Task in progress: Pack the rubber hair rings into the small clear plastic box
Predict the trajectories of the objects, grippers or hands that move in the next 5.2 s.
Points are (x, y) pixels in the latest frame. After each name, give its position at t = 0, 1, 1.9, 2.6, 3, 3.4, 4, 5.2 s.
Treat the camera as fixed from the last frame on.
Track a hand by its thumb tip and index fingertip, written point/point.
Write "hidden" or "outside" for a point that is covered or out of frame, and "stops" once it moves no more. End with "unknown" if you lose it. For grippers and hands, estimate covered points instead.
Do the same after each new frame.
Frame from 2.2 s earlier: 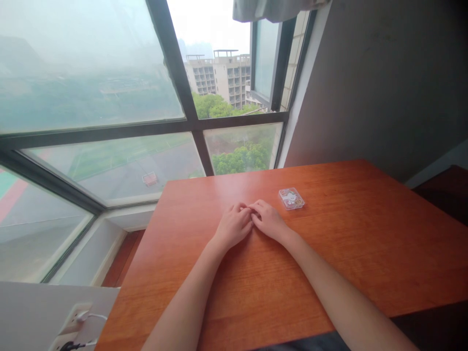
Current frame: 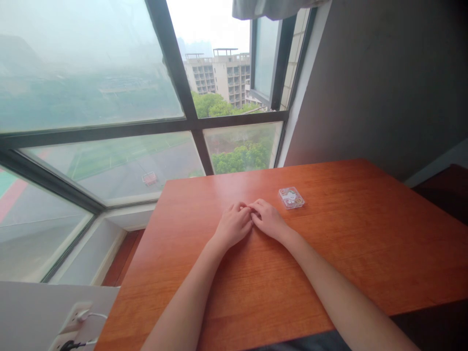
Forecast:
small clear plastic box: (291, 199) (291, 199) (291, 199) (291, 199) (290, 198) (267, 206) (252, 213) (247, 211)
clear plastic box lid: (291, 197) (291, 197) (291, 197) (291, 197) (289, 196) (267, 204) (253, 211) (255, 207)
left hand: (250, 222)/(254, 213) (250, 221)/(253, 213) (250, 221)/(254, 213) (250, 221)/(254, 213) (251, 222)/(253, 217) (254, 224)/(251, 203) (254, 227)/(251, 201) (256, 226)/(247, 195)
right hand: (254, 214)/(247, 210) (253, 213)/(247, 210) (254, 214)/(247, 210) (254, 213)/(247, 210) (282, 196)/(283, 186) (263, 208)/(261, 196) (247, 216)/(248, 202) (253, 208)/(253, 196)

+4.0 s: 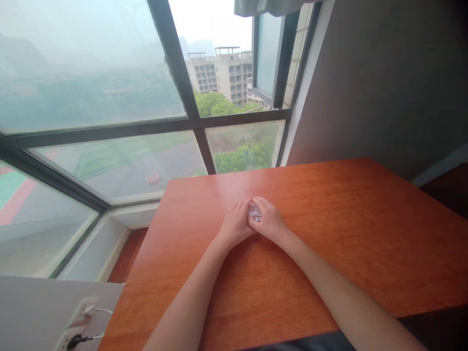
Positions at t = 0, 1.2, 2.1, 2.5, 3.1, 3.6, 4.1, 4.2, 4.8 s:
small clear plastic box: (254, 213) (249, 210) (205, 214) (217, 215) (213, 202) (210, 195) (241, 203) (247, 207) (243, 203)
clear plastic box lid: (255, 211) (258, 206) (257, 205) (258, 207) (257, 208) (256, 208) (263, 202) stops
bunch of colorful rubber hair rings: hidden (248, 214) (209, 223) (220, 219) (210, 212) stops
left hand: (256, 226)/(253, 201) (258, 225)/(250, 195) (209, 224)/(208, 198) (217, 223)/(220, 200) (215, 212)/(214, 189) (213, 197)/(215, 189) (245, 212)/(237, 188) (250, 217)/(243, 191) (241, 213)/(232, 193)
right hand: (250, 215)/(250, 201) (255, 207)/(255, 195) (253, 207)/(253, 199) (252, 209)/(252, 199) (252, 211)/(251, 201) (252, 211)/(251, 200) (258, 207)/(258, 193) (263, 204)/(259, 193) (274, 203)/(271, 193)

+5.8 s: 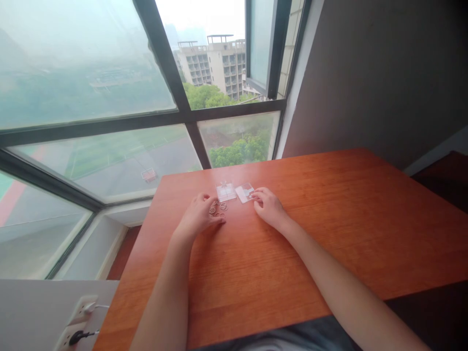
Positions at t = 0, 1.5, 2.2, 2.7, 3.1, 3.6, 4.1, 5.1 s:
left hand: (223, 219)/(219, 202) (253, 228)/(250, 230) (257, 219)/(257, 221) stops
right hand: (258, 203)/(250, 198) (258, 199)/(259, 204) (254, 205)/(258, 210) stops

